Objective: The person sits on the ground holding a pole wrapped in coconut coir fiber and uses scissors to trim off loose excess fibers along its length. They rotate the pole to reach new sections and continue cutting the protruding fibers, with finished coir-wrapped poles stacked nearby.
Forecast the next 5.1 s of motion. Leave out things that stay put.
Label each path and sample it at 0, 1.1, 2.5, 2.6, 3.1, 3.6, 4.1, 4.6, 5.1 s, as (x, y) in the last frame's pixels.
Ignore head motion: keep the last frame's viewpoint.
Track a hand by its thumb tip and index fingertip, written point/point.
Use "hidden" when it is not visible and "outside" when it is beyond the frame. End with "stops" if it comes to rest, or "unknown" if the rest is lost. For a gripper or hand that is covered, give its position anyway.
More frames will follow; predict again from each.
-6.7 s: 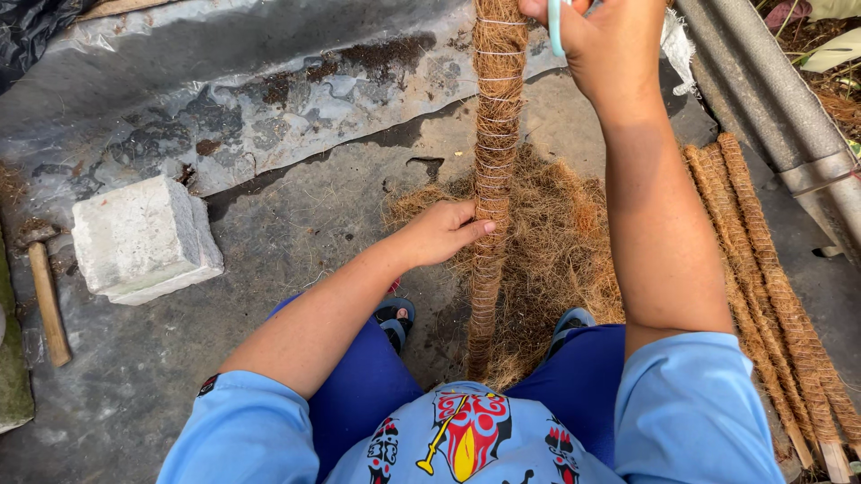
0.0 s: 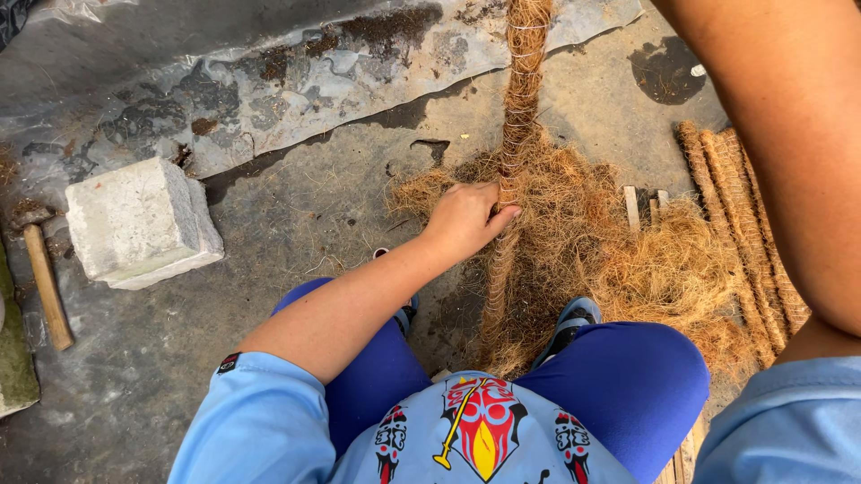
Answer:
coir-wrapped pole: (513, 168) (498, 170) (503, 127) (501, 123) (503, 108) (493, 130) (497, 122) (505, 162) (485, 173)
scissors with light blue handles: hidden (600, 32) (447, 139) (476, 131) (495, 116) (474, 139) (480, 129) (466, 171) (537, 187)
left hand: (519, 212)/(489, 214) (508, 202)/(477, 205) (499, 217)/(494, 200) (498, 221)/(488, 199) (502, 214)/(490, 194) (492, 216)/(499, 190) (499, 230)/(490, 197) (504, 237)/(507, 195) (509, 211)/(475, 172)

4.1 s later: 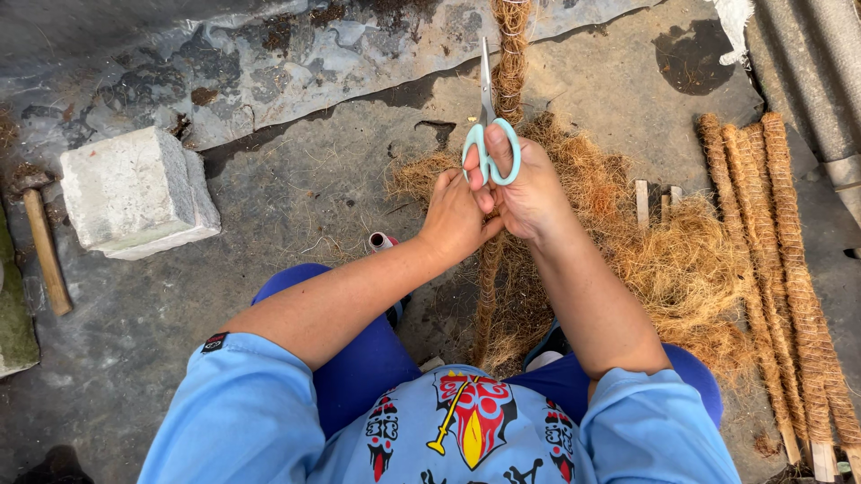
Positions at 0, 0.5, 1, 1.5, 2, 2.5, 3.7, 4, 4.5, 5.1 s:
coir-wrapped pole: (509, 110) (514, 154) (492, 165) (507, 169) (503, 171) (506, 171) (487, 168) stops
scissors with light blue handles: (488, 118) (470, 164) (545, 185) (560, 114) (566, 115) (550, 111) (537, 171) (511, 166) (507, 159) (524, 119)
left hand: (503, 226)/(496, 190) (507, 233)/(514, 189) (514, 207)/(481, 163) (524, 220)/(504, 185) (520, 217)/(500, 177) (523, 215)/(497, 177) (506, 209)/(483, 180) (502, 210)/(481, 176) (497, 208)/(480, 174) (505, 216)/(475, 182)
right hand: (498, 124)/(470, 161) (486, 178)/(442, 206) (531, 231)/(538, 188) (538, 159)/(598, 108) (557, 148)/(602, 126) (560, 152)/(588, 116) (516, 189)/(523, 171) (484, 185)/(484, 158) (475, 180)/(480, 146) (490, 142)/(509, 141)

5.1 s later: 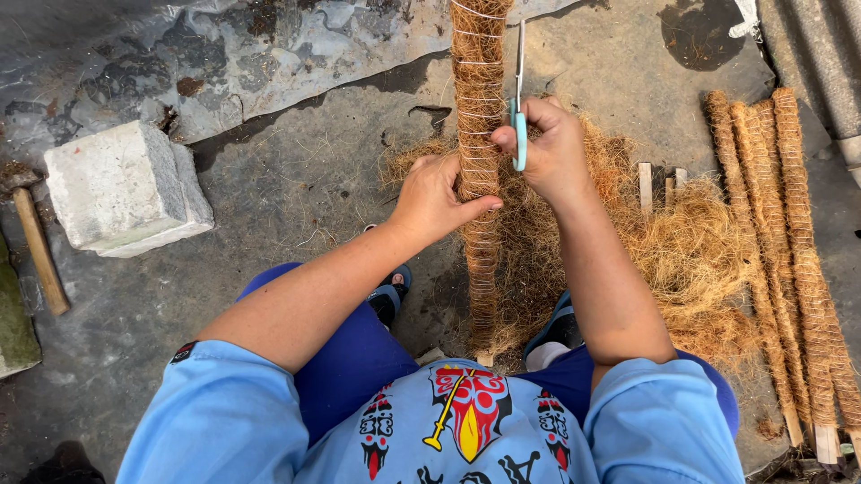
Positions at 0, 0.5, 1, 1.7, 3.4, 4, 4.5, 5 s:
coir-wrapped pole: (479, 159) (489, 155) (500, 151) (515, 147) (524, 137) (524, 131) (503, 137) (509, 143)
scissors with light blue handles: (518, 108) (524, 87) (549, 43) (608, 17) hidden hidden (641, 54) (546, 121)
left hand: (501, 209)/(469, 174) (508, 209)/(487, 164) (516, 207)/(481, 183) (525, 209)/(483, 191) (535, 200)/(487, 182) (532, 198)/(486, 180) (520, 170)/(524, 138) (511, 159)/(504, 140)
right hand: (482, 134)/(503, 130) (481, 109)/(503, 99) (518, 99)/(594, 56) (559, 63)/(605, 31) unknown

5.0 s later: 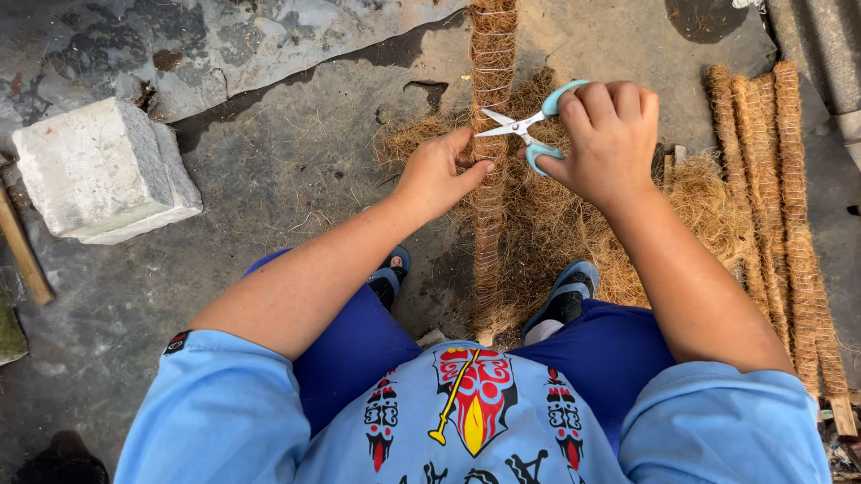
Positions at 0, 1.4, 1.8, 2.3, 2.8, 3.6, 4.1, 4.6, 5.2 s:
coir-wrapped pole: (491, 148) (491, 134) (489, 132) (477, 136) (485, 142) (492, 145) (489, 140) stops
scissors with light blue handles: (530, 125) (526, 105) (548, 118) (542, 148) (524, 138) (525, 123) (540, 113) (524, 116) (530, 110)
left hand: (492, 166)/(485, 144) (488, 145)/(478, 136) (497, 147)/(488, 123) (504, 151)/(501, 132) (502, 160)/(501, 148) (504, 163)/(499, 145) (499, 154)/(505, 135) (496, 150)/(498, 134) (499, 156)/(509, 143)
right hand: (532, 150)/(566, 108) (522, 125)/(564, 95) (517, 141)/(548, 123) (517, 184)/(547, 130) (496, 182)/(533, 117) (516, 147)/(560, 96) (549, 132)/(581, 100) (539, 140)/(570, 109) (503, 137)/(549, 89)

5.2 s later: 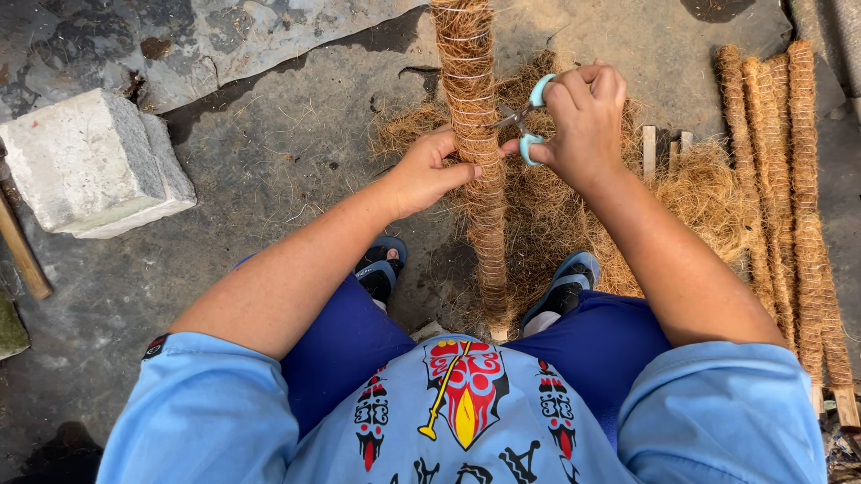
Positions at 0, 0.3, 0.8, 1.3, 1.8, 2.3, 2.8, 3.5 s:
coir-wrapped pole: (478, 145) (478, 144) (476, 142) (483, 141) (485, 144) (483, 142) (483, 138) (488, 131)
scissors with light blue handles: (521, 118) (520, 121) (531, 109) (546, 111) (561, 108) (528, 117) (539, 108) (523, 62)
right hand: (492, 146)/(541, 96) (483, 144)/(539, 97) (489, 143)/(544, 97) (502, 139)/(553, 114) (515, 142)/(568, 104) (500, 161)/(549, 108) (499, 143)/(546, 109) (482, 111)/(516, 88)

